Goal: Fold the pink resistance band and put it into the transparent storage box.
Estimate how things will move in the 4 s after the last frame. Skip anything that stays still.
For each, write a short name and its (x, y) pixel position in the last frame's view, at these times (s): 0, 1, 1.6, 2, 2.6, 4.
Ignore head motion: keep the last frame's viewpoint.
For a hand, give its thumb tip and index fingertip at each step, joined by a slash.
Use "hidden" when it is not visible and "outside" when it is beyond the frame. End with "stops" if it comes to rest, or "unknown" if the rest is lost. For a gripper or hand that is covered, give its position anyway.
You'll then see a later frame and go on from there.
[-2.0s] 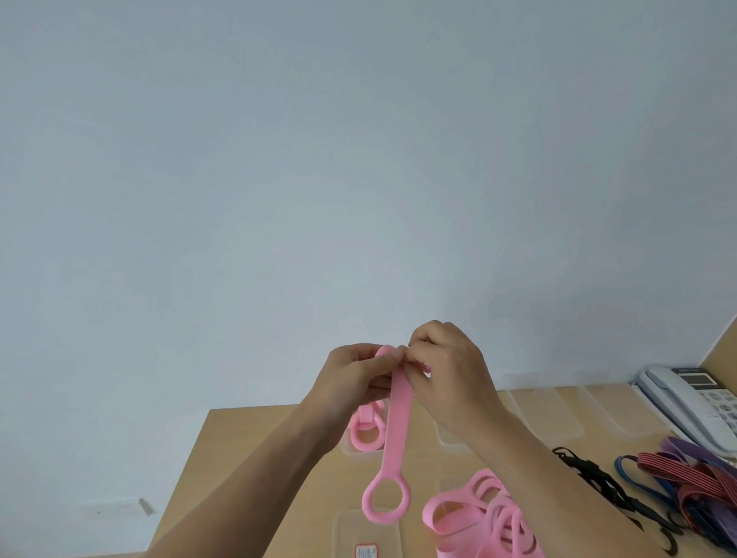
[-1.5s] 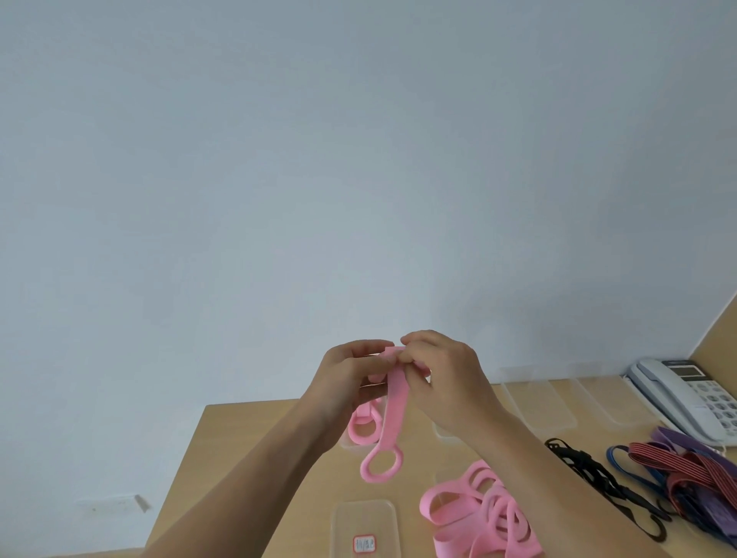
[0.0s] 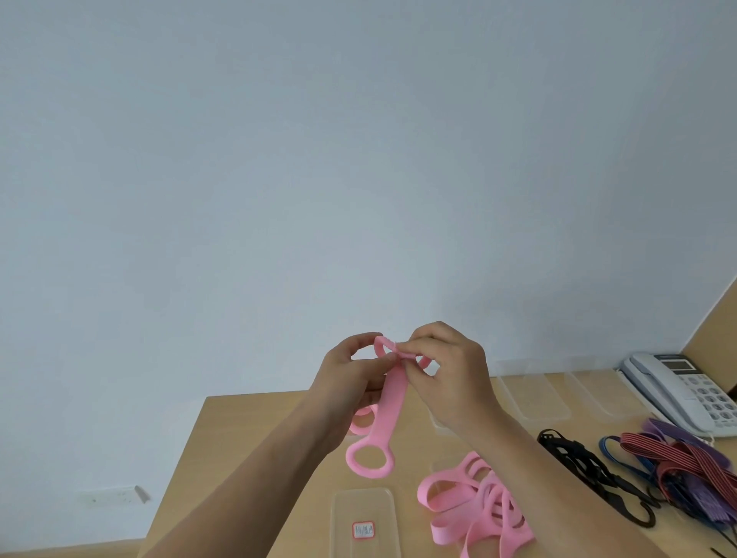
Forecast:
left hand: (399, 358)/(392, 344) (392, 366)/(396, 361) (388, 356)/(402, 361) (396, 362)/(403, 356) (399, 361)/(394, 353) (390, 371)/(381, 345)
right hand: (403, 348)/(393, 349) (403, 359)/(405, 360) (399, 363)/(392, 356) (399, 350)/(400, 350) (407, 353)/(400, 340) (400, 354)/(396, 347)

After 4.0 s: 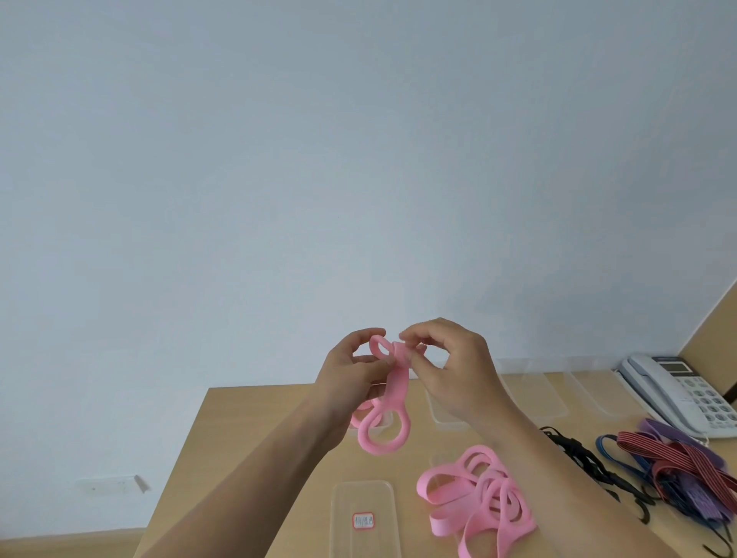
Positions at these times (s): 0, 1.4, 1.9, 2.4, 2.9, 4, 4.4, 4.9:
pink resistance band: (397, 380) (370, 383) (339, 393) (331, 398) (354, 399) (357, 407) (371, 406) (371, 406)
left hand: (395, 363)/(387, 338) (373, 363)/(377, 359) (348, 380)/(361, 385) (337, 396)/(348, 401) (364, 400)/(359, 394) (340, 411)/(340, 400) (368, 416)/(370, 402) (437, 507)/(444, 486)
right hand: (406, 348)/(403, 340) (381, 358)/(379, 352) (353, 369)/(348, 363) (342, 395)/(338, 386) (354, 415)/(363, 406) (366, 424)/(364, 411) (384, 437)/(391, 414) (474, 546)/(478, 536)

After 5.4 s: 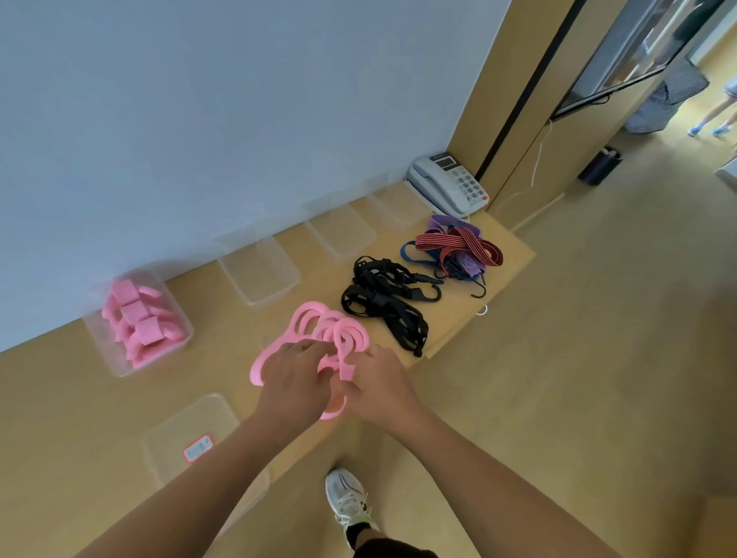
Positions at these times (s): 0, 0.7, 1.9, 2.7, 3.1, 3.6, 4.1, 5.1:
pink resistance band: (343, 359) (340, 374) (308, 251) (280, 244) (259, 243) (237, 257) (218, 267) (226, 283)
left hand: (325, 367)/(333, 350) (333, 341)/(342, 332) (326, 128)/(345, 142) (292, 106)/(301, 151) (264, 168)/(264, 154) (212, 192)/(248, 161) (206, 191)/(227, 192) (215, 237)/(194, 196)
right hand: (338, 375)/(343, 363) (347, 356)/(346, 354) (376, 95)/(371, 110) (301, 121)/(292, 119) (275, 169)/(268, 154) (249, 178)/(223, 161) (225, 189)/(219, 187) (230, 228)/(213, 229)

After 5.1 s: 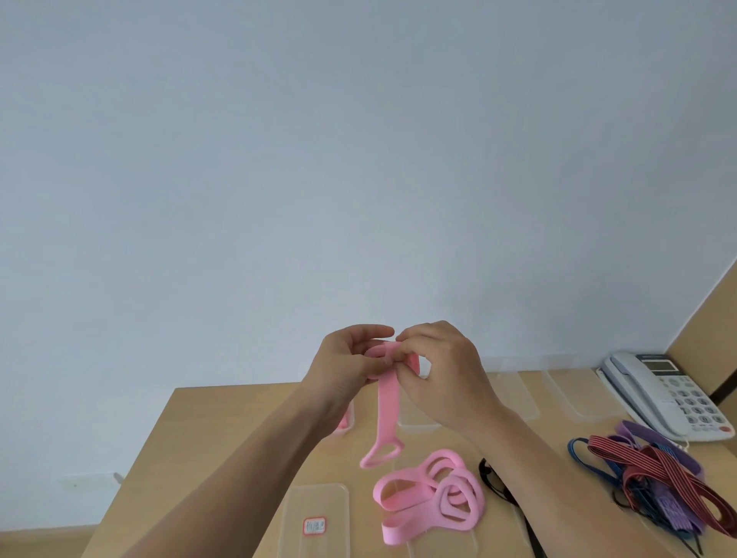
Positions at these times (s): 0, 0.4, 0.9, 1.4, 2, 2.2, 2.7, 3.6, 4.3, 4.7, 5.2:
left hand: (392, 365)/(391, 337) (381, 358)/(392, 340) (399, 338)/(392, 338) (393, 349)/(381, 331) (395, 351)/(385, 329) (395, 351)/(387, 325) (397, 357)/(386, 322) (392, 366)/(401, 355) (394, 360)/(399, 355) (398, 366)/(397, 352) (397, 370)/(396, 346)
right hand: (403, 362)/(393, 359) (394, 356)/(382, 344) (401, 338)/(395, 331) (410, 339)/(401, 328) (410, 346)/(395, 339) (410, 348)/(397, 341) (411, 350)/(398, 350) (399, 348)/(404, 361) (411, 367)/(396, 356) (401, 355)/(395, 353) (409, 354)/(402, 340)

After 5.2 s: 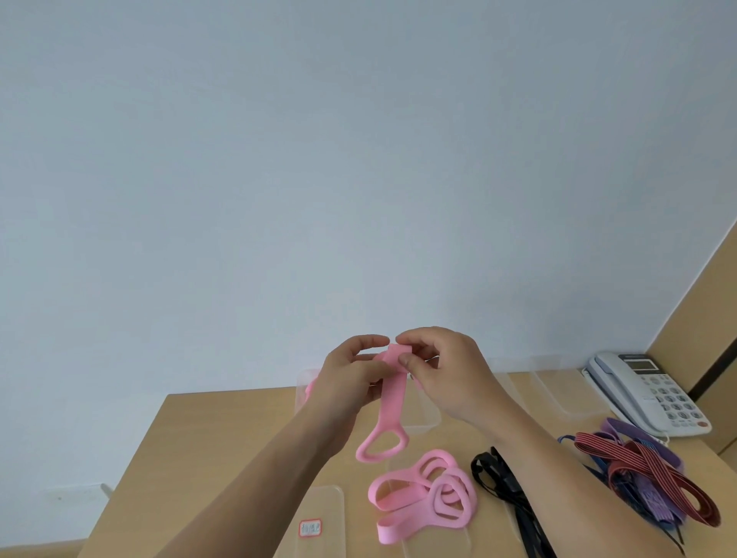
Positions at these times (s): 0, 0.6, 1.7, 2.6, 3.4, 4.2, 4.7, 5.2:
pink resistance band: (393, 391) (395, 382) (388, 378) (373, 386) (373, 392) (424, 366) (417, 368) (401, 377)
left hand: (392, 369)/(391, 346) (391, 343)/(390, 339) (395, 361)/(390, 343) (380, 357)/(393, 368) (381, 368)/(390, 390) (423, 372)/(428, 369) (406, 370)/(397, 369) (386, 399)/(386, 392)
right hand: (403, 353)/(396, 339) (409, 354)/(403, 341) (400, 355)/(394, 360) (388, 376)/(380, 374) (382, 385)/(381, 360) (422, 372)/(425, 367) (414, 380)/(415, 364) (407, 389)/(406, 385)

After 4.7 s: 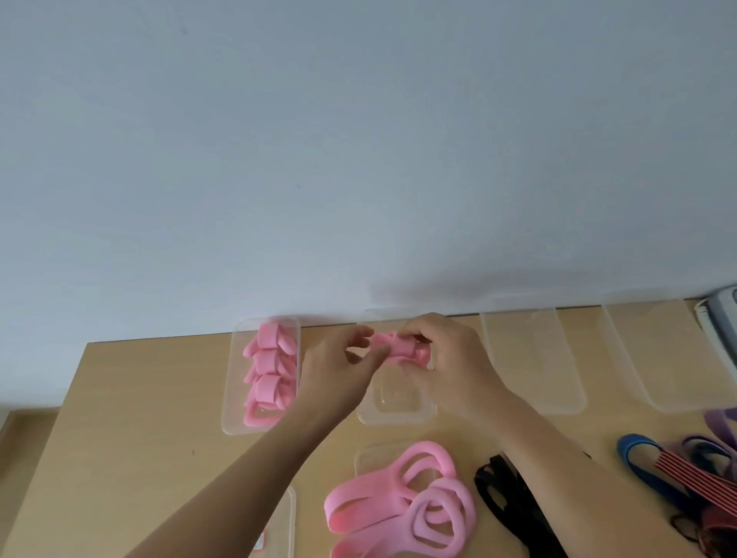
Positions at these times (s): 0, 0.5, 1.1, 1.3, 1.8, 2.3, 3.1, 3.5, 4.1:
pink resistance band: (400, 349) (382, 339) (383, 346) (385, 347) (384, 376) stops
pink resistance band: (401, 533) (401, 533) (401, 533) (401, 533) (401, 532) outside outside outside outside
left hand: (384, 345)/(372, 335) (359, 368)/(360, 356) (359, 378)/(355, 360) (355, 390)/(352, 371) (363, 477)/(368, 460) (371, 547)/(403, 514) outside outside outside
right hand: (395, 363)/(399, 337) (395, 348)/(391, 346) (407, 363)/(392, 339) (415, 370)/(399, 346) (439, 523)/(438, 499) (427, 527)/(408, 534) unknown

